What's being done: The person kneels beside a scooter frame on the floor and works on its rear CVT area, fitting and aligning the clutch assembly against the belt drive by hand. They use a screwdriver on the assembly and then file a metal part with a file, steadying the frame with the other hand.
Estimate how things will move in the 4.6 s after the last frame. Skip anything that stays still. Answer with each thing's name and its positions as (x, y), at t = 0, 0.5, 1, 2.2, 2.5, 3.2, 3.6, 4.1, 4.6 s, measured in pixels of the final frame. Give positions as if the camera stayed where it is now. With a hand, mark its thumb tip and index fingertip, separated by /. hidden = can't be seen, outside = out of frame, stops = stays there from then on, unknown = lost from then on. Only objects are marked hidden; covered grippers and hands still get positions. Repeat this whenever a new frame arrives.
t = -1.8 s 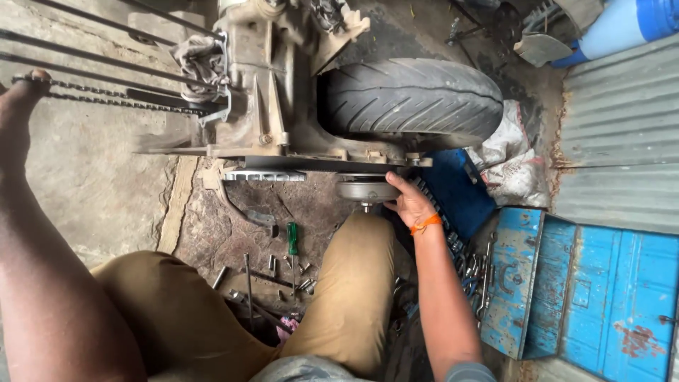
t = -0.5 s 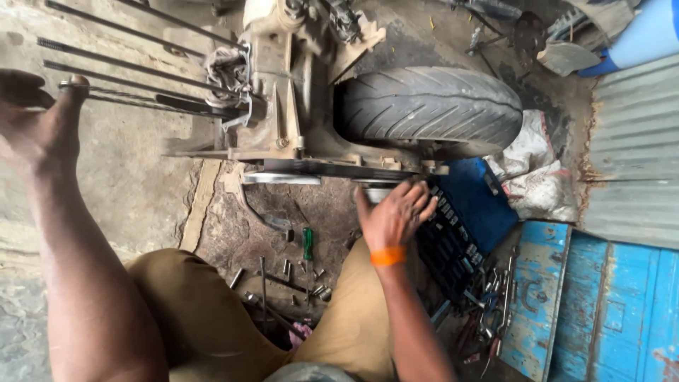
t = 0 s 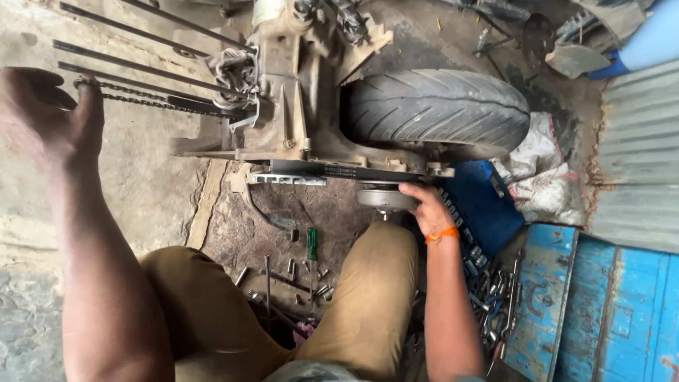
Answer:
metal timing chain: (146, 98) (139, 91) (140, 94) (117, 94) (148, 98) (151, 109) (162, 110) (160, 113) (194, 116)
left hand: (86, 97)/(55, 90) (77, 90)/(49, 81) (83, 93)/(45, 80) (59, 93)/(56, 82) (91, 91)/(55, 89) (104, 101)/(92, 100) (111, 104)/(100, 102) (118, 108)/(110, 100) (120, 126)/(121, 112)
right hand: (405, 187)/(401, 175) (357, 202)/(396, 182) (393, 188)/(394, 181) (365, 199)/(394, 185) (410, 192)/(414, 182) (396, 186)/(402, 185) (400, 189)/(400, 188) (402, 186)/(402, 180) (401, 184)/(401, 180)

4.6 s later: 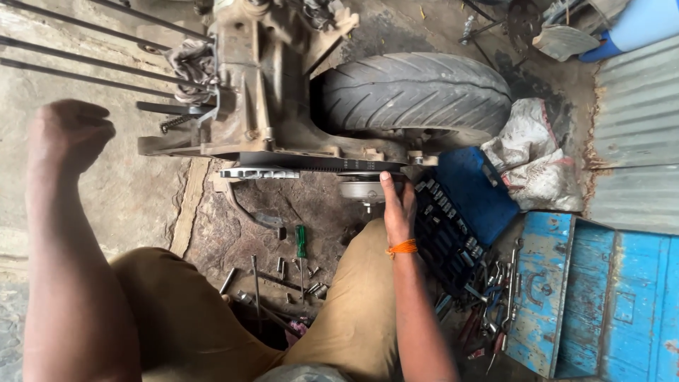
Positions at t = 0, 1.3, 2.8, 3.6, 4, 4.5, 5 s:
round metal clutch assembly: (366, 188) (370, 186) (370, 186) (374, 182) (374, 184) (379, 186) (387, 193)
left hand: (103, 130)/(104, 117) (312, 152)/(268, 125) (347, 196)/(328, 187) (337, 178)/(341, 165) (341, 178)/(344, 160) (338, 186)/(335, 178) (386, 208)/(373, 185)
right hand: (386, 175)/(389, 173) (352, 242)/(350, 229) (402, 199)/(404, 196) (411, 173)/(419, 140) (411, 175)/(416, 141) (417, 175)/(420, 156) (419, 186)/(409, 184)

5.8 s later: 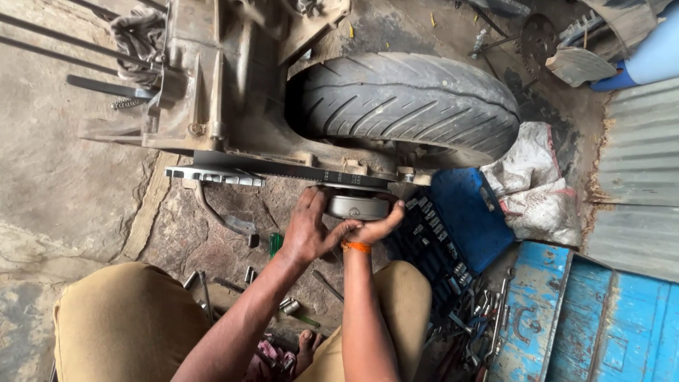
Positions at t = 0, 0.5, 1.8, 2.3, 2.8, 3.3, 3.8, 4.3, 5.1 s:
green and silver hacksaw blade: (291, 313) (291, 313) (291, 313) (291, 313) (291, 313) (261, 321) (340, 282) (432, 236) (407, 200)
green-handled screwdriver: (275, 246) (275, 246) (275, 246) (275, 246) (275, 246) (266, 262) (254, 272) stops
left hand: (356, 226)/(330, 193) (359, 226)/(330, 189) (205, 170)/(163, 134) (183, 174)/(154, 136) (184, 174)/(162, 136) (181, 166)/(154, 128) (231, 130)/(189, 75) (231, 98)/(214, 51) (229, 105)/(210, 58)
right hand: (404, 207)/(385, 196) (407, 204)/(388, 190) (367, 218)/(374, 230) (300, 276)/(302, 271) (249, 305)/(254, 292) (220, 289)/(231, 287) (344, 244)/(342, 241) (440, 233)/(422, 218) (403, 208)/(406, 179)

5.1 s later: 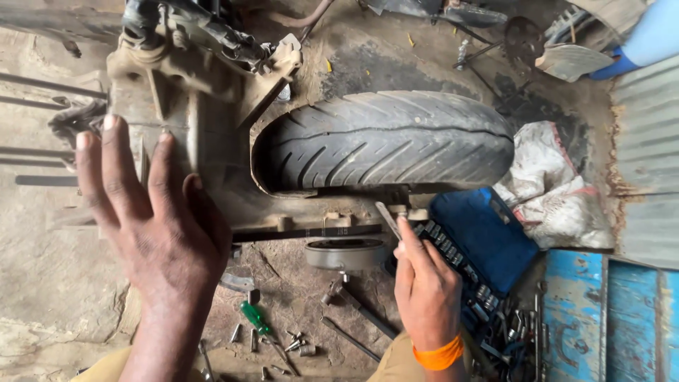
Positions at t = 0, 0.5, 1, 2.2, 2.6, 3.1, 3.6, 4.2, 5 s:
green and silver hacksaw blade: (405, 239) (464, 310) (461, 256) (497, 292) (492, 274) (450, 321) (489, 238) (485, 226) (482, 212)
left hand: (186, 181)/(154, 140) (183, 182)/(158, 145) (176, 178)/(162, 154) (186, 181)/(174, 167) (191, 180)/(179, 168) stops
right hand: (401, 250)/(399, 217) (392, 238)/(387, 217) (466, 238)/(455, 229) (397, 228)/(392, 219) (408, 219)/(405, 207) (379, 240)/(378, 233) (410, 211)/(404, 208) (394, 204)/(386, 200) (394, 203)/(386, 199)

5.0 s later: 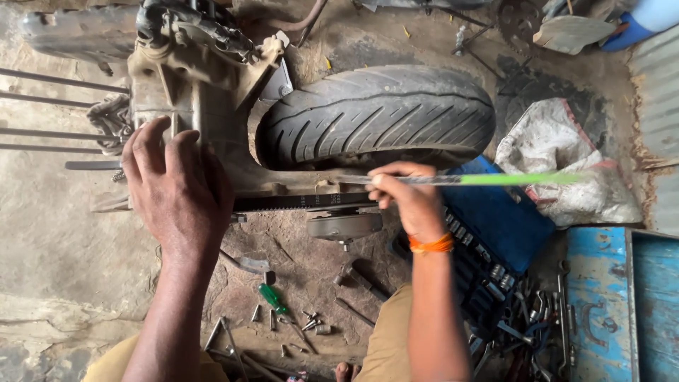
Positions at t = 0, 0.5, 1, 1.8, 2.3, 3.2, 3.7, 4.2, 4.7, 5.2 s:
green and silver hacksaw blade: (462, 179) (468, 180) (460, 182) (468, 183) (460, 181) (481, 176) (439, 272) (386, 286) (366, 298) (335, 303)
left hand: (201, 153)/(192, 142) (199, 154)/(191, 144) (201, 155)/(192, 144) (199, 154)/(193, 147) (202, 156)/(195, 148) (198, 157)/(195, 149) (202, 156)/(196, 146) (200, 158)/(192, 150) (208, 154)/(191, 155) (202, 154)/(191, 156)
right hand: (383, 178)/(376, 176) (389, 176)/(383, 177) (380, 176)/(376, 176) (382, 179)/(377, 177) (380, 180)/(376, 178) (387, 178)/(382, 176) (390, 196)/(391, 184) (383, 225)/(394, 197) (372, 224)/(381, 203) (343, 224)/(354, 200)

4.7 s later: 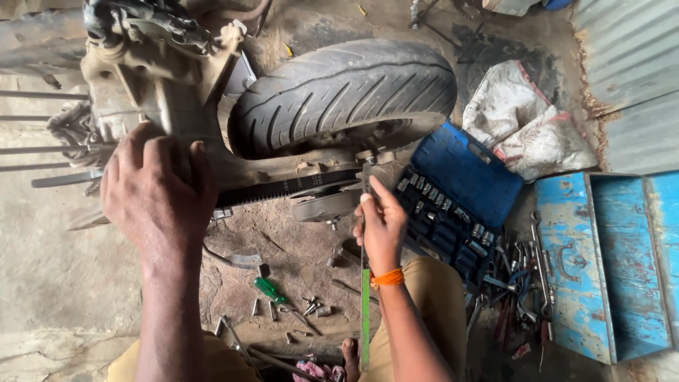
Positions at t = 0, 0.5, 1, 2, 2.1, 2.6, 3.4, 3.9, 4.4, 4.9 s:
green and silver hacksaw blade: (366, 267) (338, 276) (347, 277) (353, 274) (370, 265) (416, 234) (461, 134) (449, 156) (468, 146) (449, 148)
left hand: (191, 148)/(173, 151) (185, 149)/(173, 152) (185, 150)/(175, 152) (186, 150)/(176, 152) (185, 149)/(176, 151) (187, 146)/(176, 152) (186, 150)/(178, 150) (193, 143)/(183, 148) stops
right hand: (362, 197)/(367, 176) (335, 200)/(342, 176) (338, 204)/(345, 177) (340, 201)/(344, 171) (354, 197)/(360, 169) (414, 184)/(414, 160) (384, 150)/(380, 154) (362, 161)/(364, 163) (370, 154)/(372, 156) (355, 158)/(357, 159)

